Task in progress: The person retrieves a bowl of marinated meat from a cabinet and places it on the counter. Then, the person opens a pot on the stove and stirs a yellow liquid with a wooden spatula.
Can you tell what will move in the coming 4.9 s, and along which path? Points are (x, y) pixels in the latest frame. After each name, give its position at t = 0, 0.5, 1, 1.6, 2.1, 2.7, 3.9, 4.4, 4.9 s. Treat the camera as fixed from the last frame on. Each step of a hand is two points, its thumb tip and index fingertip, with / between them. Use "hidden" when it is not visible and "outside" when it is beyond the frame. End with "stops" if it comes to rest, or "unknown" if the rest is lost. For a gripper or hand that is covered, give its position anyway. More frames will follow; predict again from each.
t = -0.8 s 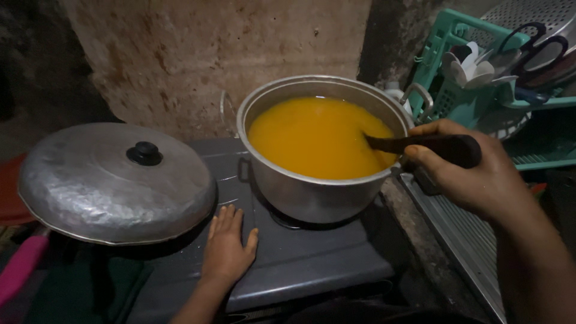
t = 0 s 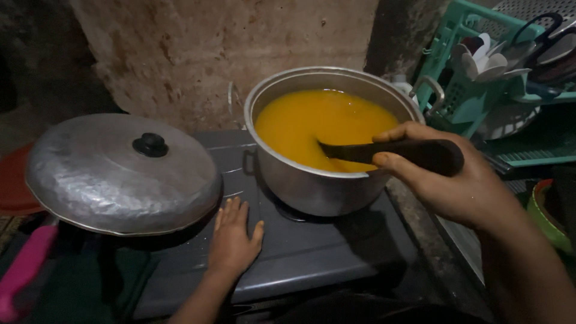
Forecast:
dark wooden spatula: (389, 153) (369, 158) (388, 152) (431, 139) (431, 140) (395, 149) (376, 150) (411, 138) (416, 135)
right hand: (375, 157)/(379, 147) (362, 159)/(362, 153) (389, 154)/(387, 145) (424, 141)/(423, 132) (424, 142)/(427, 133) (387, 156)/(388, 148) (374, 159)/(372, 149) (408, 144)/(411, 131) (410, 139)/(410, 127)

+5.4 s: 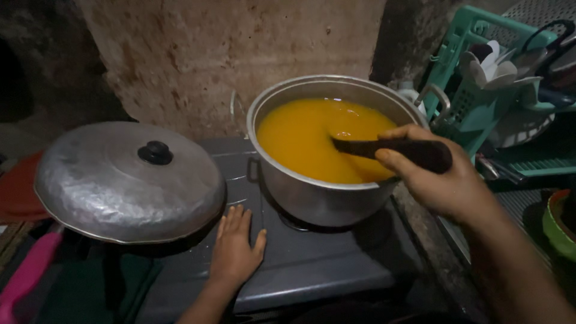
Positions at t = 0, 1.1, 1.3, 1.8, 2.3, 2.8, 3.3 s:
dark wooden spatula: (390, 150) (358, 163) (375, 167) (408, 167) (425, 158) (424, 165) (381, 173)
right hand: (381, 154)/(382, 147) (354, 166)/(354, 152) (370, 169)/(376, 156) (402, 173)/(409, 160) (418, 143)/(423, 153) (416, 145)/(418, 162) (376, 158)/(373, 174)

